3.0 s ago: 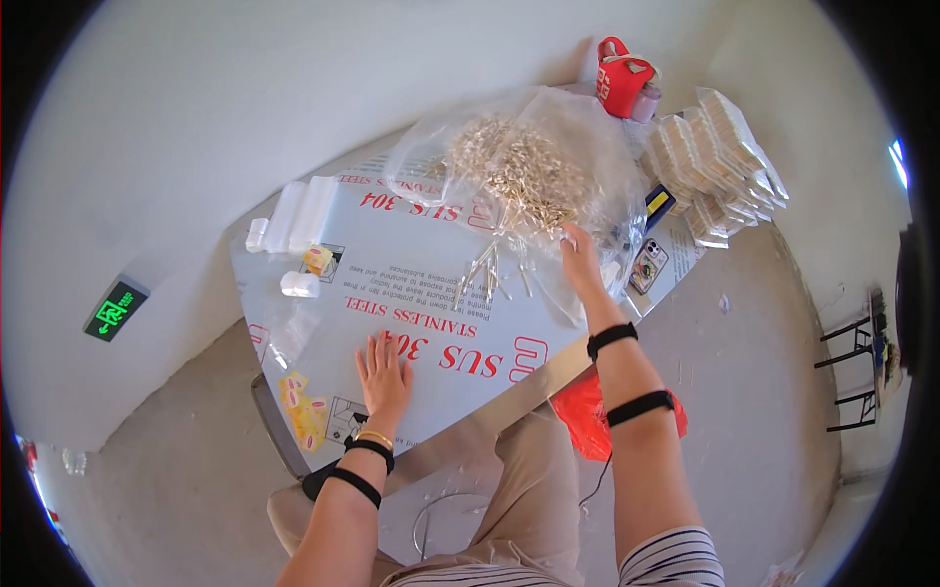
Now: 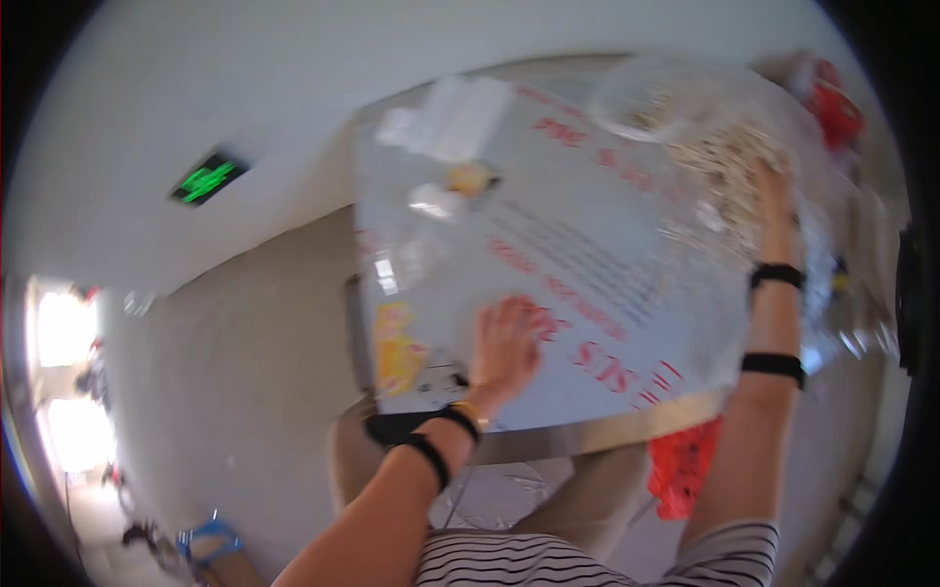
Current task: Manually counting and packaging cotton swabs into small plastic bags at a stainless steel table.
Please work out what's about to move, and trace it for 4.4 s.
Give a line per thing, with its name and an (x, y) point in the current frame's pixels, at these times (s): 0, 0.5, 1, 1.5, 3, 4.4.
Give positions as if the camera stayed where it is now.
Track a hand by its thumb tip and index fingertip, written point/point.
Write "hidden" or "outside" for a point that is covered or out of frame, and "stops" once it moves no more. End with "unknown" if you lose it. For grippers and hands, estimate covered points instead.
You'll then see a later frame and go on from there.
large handful of cotton swabs: (742, 164) (665, 204) (611, 227) stops
small clear plastic bag: hidden hidden hidden hidden (395, 288) (381, 531)
right hand: (725, 151)/(740, 144) (664, 202)/(681, 188) (668, 265)/(685, 240) (621, 311)/(631, 299) (576, 322)/(580, 324) (402, 544)/(423, 552)

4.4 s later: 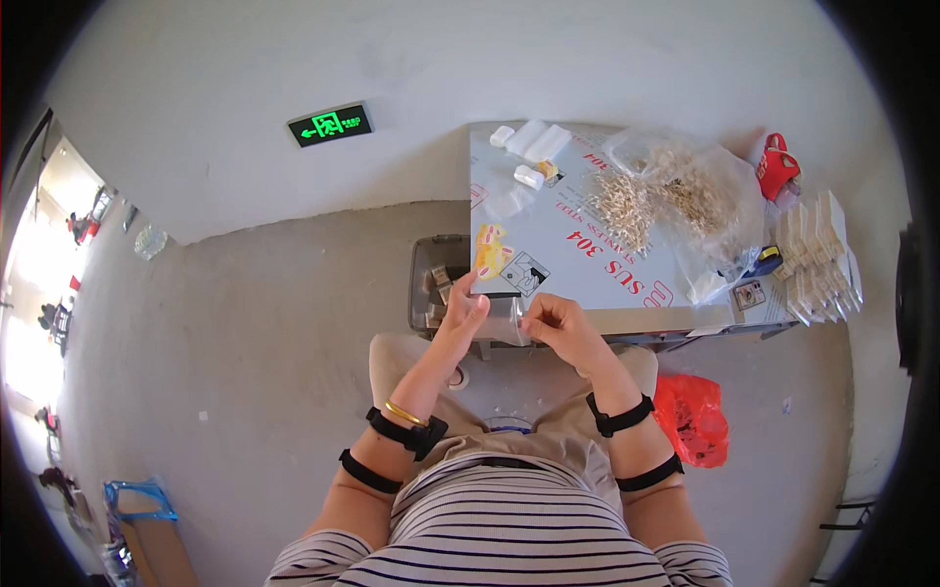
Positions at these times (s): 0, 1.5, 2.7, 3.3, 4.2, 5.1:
small clear plastic bag: (502, 318) (450, 312) (463, 313) (459, 311) stops
left hand: (491, 304)/(471, 278) (460, 334)/(453, 302) (470, 318)/(469, 303) (490, 314)/(485, 294) (511, 342)/(508, 324) (536, 343)/(541, 313)
right hand: (523, 321)/(539, 329) (508, 332)/(509, 344) (520, 342)/(516, 353) (529, 329)/(528, 338) (556, 323)/(558, 322) (611, 263)/(614, 247)

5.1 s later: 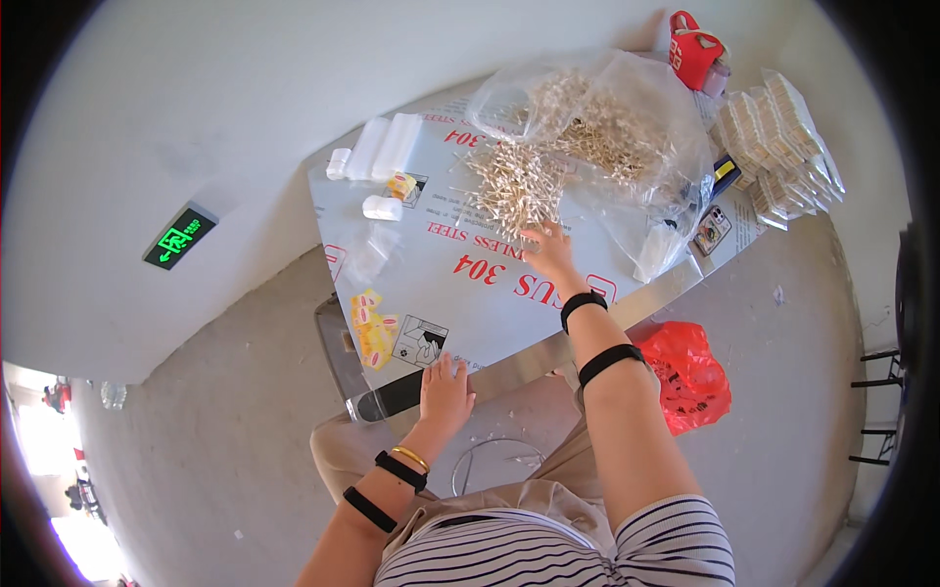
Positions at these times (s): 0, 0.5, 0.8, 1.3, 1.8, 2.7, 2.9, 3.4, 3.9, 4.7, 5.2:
small bunch of cotton swabs: (529, 229) (478, 273) (476, 281) (487, 266) (466, 309) (463, 320) (455, 319) (449, 322) (458, 313) stops
left hand: (469, 397)/(460, 363) (468, 393)/(458, 359) (467, 357)/(447, 311) (494, 314)/(469, 263) (464, 350)/(459, 315) (457, 351)/(441, 313) (466, 366)/(443, 322) (442, 363)/(405, 328) (444, 355)/(422, 332) (437, 370)/(420, 352) (432, 359)/(422, 350)
right hand: (524, 257)/(522, 234) (465, 316)/(471, 290) (516, 270)/(518, 247) (504, 266)/(493, 244) (479, 313)/(464, 300) (496, 319)/(488, 307) (473, 318)/(466, 315) (468, 310)/(468, 308) (490, 293)/(489, 290) (506, 325)/(510, 321) (489, 344)/(489, 332)

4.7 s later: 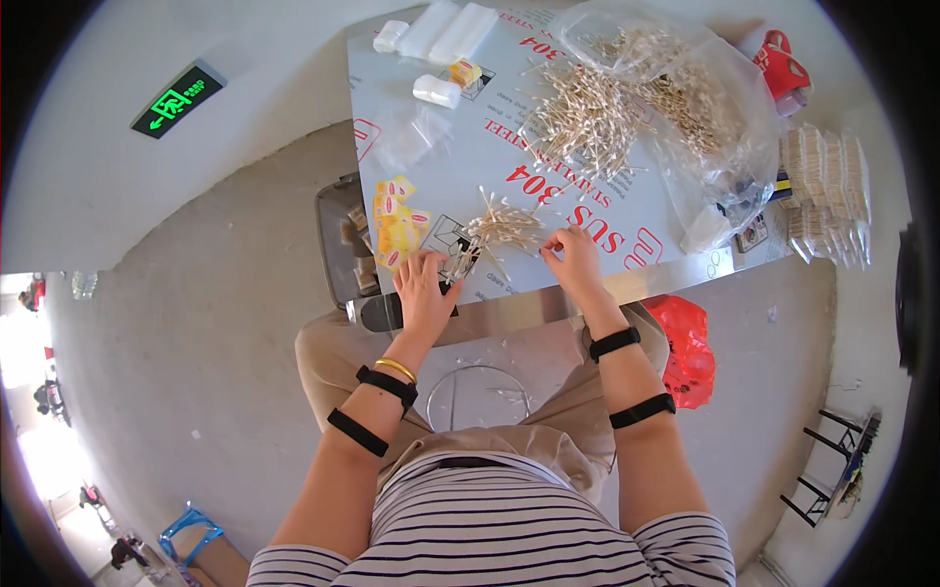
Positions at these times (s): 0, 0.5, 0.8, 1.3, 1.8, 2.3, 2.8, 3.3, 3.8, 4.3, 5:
single cotton swab: hidden hidden hidden hidden hidden hidden (522, 234) (513, 326) (670, 351) hidden hidden
left hand: (456, 285)/(444, 260) (453, 271)/(445, 259) (457, 266)/(451, 255) (472, 263)/(467, 254) (463, 268)/(462, 266) (474, 276)/(473, 272) (476, 270)/(473, 263) (506, 328)/(505, 326) (523, 351)/(522, 340) (502, 352)/(499, 339) (499, 335)/(496, 323)
right hand: (542, 253)/(548, 250) (521, 269)/(525, 256) (498, 271)/(495, 242) (513, 260)/(513, 250) (533, 257)/(531, 251) (501, 245)/(508, 238) (526, 236)/(533, 241) (527, 326)/(524, 324) (671, 356)/(674, 356) (578, 268)/(583, 263) (540, 249)/(543, 244)

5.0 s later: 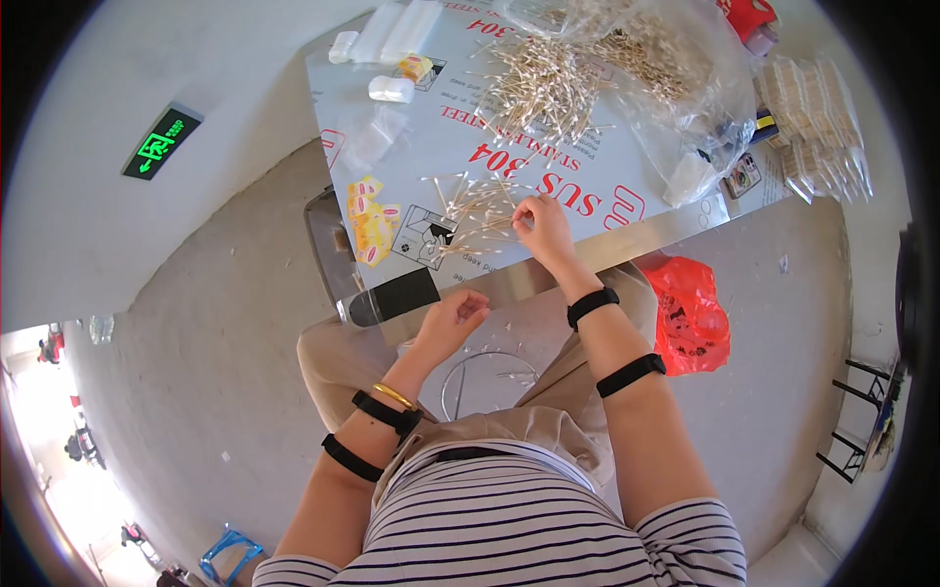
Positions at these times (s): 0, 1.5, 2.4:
left hand: (484, 315)/(482, 303) (444, 259)/(435, 250) (441, 251)/(436, 248)
right hand: (517, 224)/(518, 218) (485, 241)/(483, 230) (500, 245)/(499, 236)

